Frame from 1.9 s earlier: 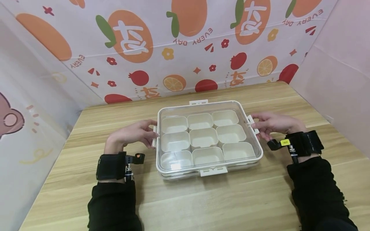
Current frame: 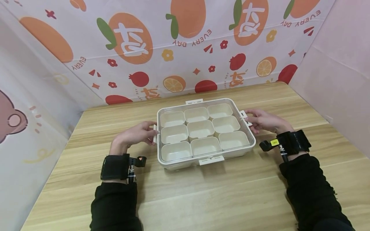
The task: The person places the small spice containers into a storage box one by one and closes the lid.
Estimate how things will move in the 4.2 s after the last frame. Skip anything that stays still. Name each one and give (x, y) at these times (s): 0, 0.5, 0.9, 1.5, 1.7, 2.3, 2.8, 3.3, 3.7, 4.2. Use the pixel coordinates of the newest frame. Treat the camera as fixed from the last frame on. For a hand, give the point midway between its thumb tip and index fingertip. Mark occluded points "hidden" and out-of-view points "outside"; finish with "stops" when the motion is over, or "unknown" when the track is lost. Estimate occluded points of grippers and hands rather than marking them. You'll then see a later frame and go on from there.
left hand: (148, 128) (147, 130) (148, 132) (154, 132) (154, 131) (154, 130) (153, 128) (175, 133) (198, 157) (199, 159)
right hand: (234, 118) (233, 119) (232, 120) (229, 121) (228, 122) (229, 125) (229, 124) (225, 102) (210, 110) unknown

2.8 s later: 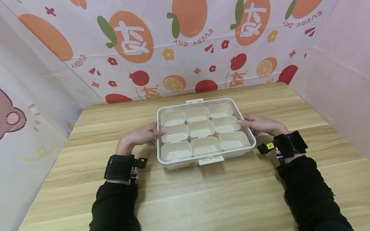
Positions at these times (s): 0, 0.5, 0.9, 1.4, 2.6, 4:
left hand: (154, 128) (176, 133) (199, 157) (199, 160) (177, 144) (158, 131)
right hand: (229, 124) (226, 102) (210, 110) unknown

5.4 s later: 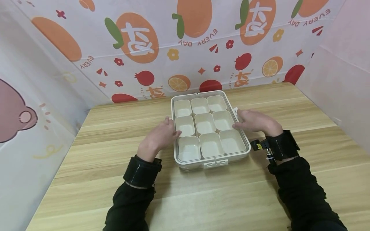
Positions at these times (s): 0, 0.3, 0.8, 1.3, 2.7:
right hand: (226, 122) (224, 126) (224, 129) stops

